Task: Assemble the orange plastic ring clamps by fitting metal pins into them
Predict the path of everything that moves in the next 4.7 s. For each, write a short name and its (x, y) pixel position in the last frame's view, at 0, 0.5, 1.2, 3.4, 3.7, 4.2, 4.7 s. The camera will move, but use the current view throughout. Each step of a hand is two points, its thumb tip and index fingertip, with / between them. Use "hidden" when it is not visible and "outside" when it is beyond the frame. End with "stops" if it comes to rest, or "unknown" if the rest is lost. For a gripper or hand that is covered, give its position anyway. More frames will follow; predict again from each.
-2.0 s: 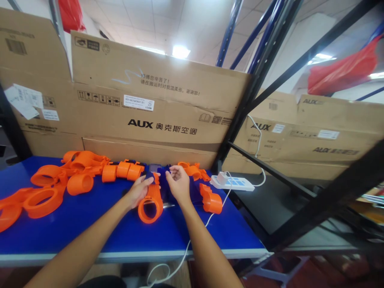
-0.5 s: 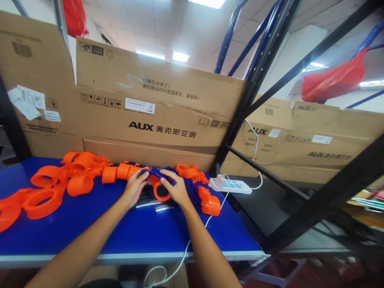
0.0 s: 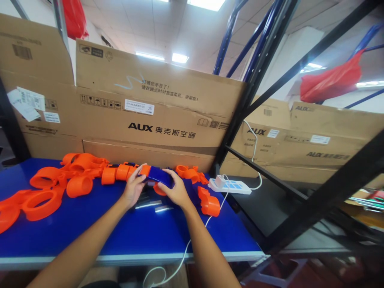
orange plastic ring clamp: (157, 183) (153, 174) (156, 181) (97, 197) stops
orange plastic ring clamp: (80, 186) (80, 186) (80, 186) (75, 175) (129, 166) (160, 192) (130, 185)
left hand: (146, 174)/(145, 163) (148, 174)/(143, 167) (143, 171)/(144, 164) (88, 162)/(80, 159) (125, 165)/(128, 156) (157, 177)/(161, 170) (137, 168)/(137, 168)
right hand: (159, 183)/(162, 169) (157, 187)/(159, 173) (159, 181)/(163, 168) (160, 178)/(154, 191) (160, 176)/(157, 171) (170, 172)/(166, 172) (155, 193)/(158, 196)

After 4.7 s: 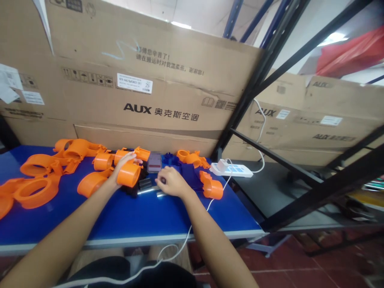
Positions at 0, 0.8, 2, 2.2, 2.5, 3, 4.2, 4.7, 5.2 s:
orange plastic ring clamp: (130, 172) (132, 174) (142, 183) (142, 183) (142, 183) (142, 184) (144, 183) (145, 185) (139, 182)
left hand: (136, 154)/(136, 154) (135, 155)/(133, 157) (146, 161)/(146, 161) (145, 161)/(145, 160) (146, 161)/(146, 160) (147, 162)/(147, 162) (146, 162)/(145, 159) (148, 164)/(146, 160) (142, 158)/(142, 157)
right hand: (157, 179)/(160, 181) (157, 186)/(157, 187) (167, 162)/(167, 159) (166, 162)/(166, 159) (167, 161)/(167, 159) (168, 162)/(167, 160) (169, 161)/(165, 159) (167, 162)/(163, 159) (161, 166)/(157, 161)

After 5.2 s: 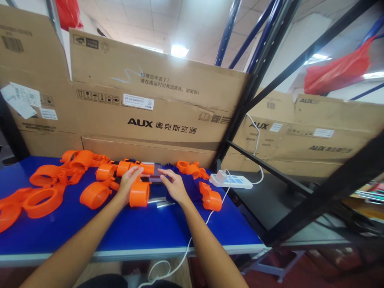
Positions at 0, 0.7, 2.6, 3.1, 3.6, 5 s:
orange plastic ring clamp: (140, 191) (138, 188) (140, 190) (140, 190) (140, 190) (147, 202)
right hand: (161, 176)/(157, 171) (157, 192)/(157, 189) (173, 171)/(177, 173) (172, 172)/(176, 175) (175, 167)/(172, 164) (156, 179)/(157, 178)

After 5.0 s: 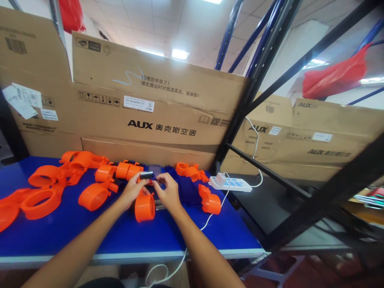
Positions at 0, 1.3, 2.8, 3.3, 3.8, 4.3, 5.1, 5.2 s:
left hand: (150, 179)/(149, 173) (149, 177)/(150, 171) (154, 184)/(158, 176) (152, 179)/(154, 178) (146, 175)/(148, 174) stops
right hand: (155, 181)/(156, 181) (157, 179)/(155, 171) (155, 179)/(157, 174) (161, 175)/(157, 174) (189, 182)/(189, 174) (193, 181)/(190, 173) (158, 177)/(157, 168) (155, 180)/(153, 169)

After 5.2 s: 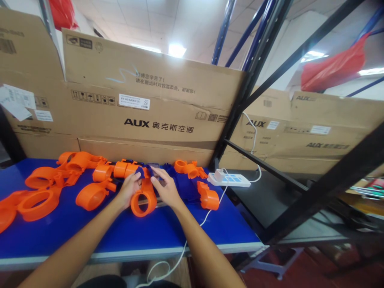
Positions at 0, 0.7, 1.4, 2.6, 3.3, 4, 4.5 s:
orange plastic ring clamp: (143, 200) (153, 189) (155, 188) (146, 174) (155, 186) (153, 180) (147, 182)
curved blue plastic cover: (155, 173) (158, 172) (159, 174) (151, 181) (157, 168) hidden hidden
left hand: (143, 174)/(146, 172) (141, 172)/(140, 167) (144, 174)/(141, 166) (145, 176)/(138, 168) (147, 178)/(146, 166) (140, 170)/(142, 171) (138, 180)/(139, 167)
right hand: (153, 179)/(150, 168) (157, 178)/(156, 169) (157, 178)/(157, 169) (152, 189)/(152, 172) (163, 174)/(159, 174) (159, 174)/(155, 171) (156, 177)/(153, 175)

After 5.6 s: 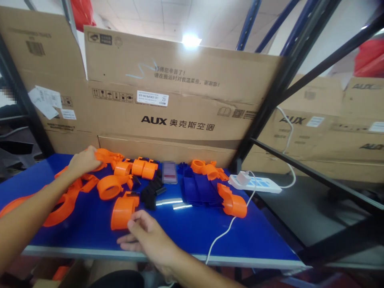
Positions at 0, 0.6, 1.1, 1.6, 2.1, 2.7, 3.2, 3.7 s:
orange plastic ring clamp: (124, 212) (107, 211) stops
orange plastic ring clamp: (101, 158) (163, 148) (178, 167) (175, 189) (156, 183) stops
flat silver metal strip: (169, 201) (169, 201) (169, 201) (169, 201) (169, 201) (169, 201) (168, 198) (172, 181)
left hand: (104, 160)/(95, 153) (163, 150)/(157, 148) (178, 175)/(172, 171) unknown
right hand: (129, 219)/(131, 217) (118, 227)/(115, 222) (189, 161)/(194, 155) (185, 165)/(184, 166) (175, 183)/(178, 186) (170, 199)/(169, 200) (169, 198)/(169, 198) (177, 182)/(174, 181)

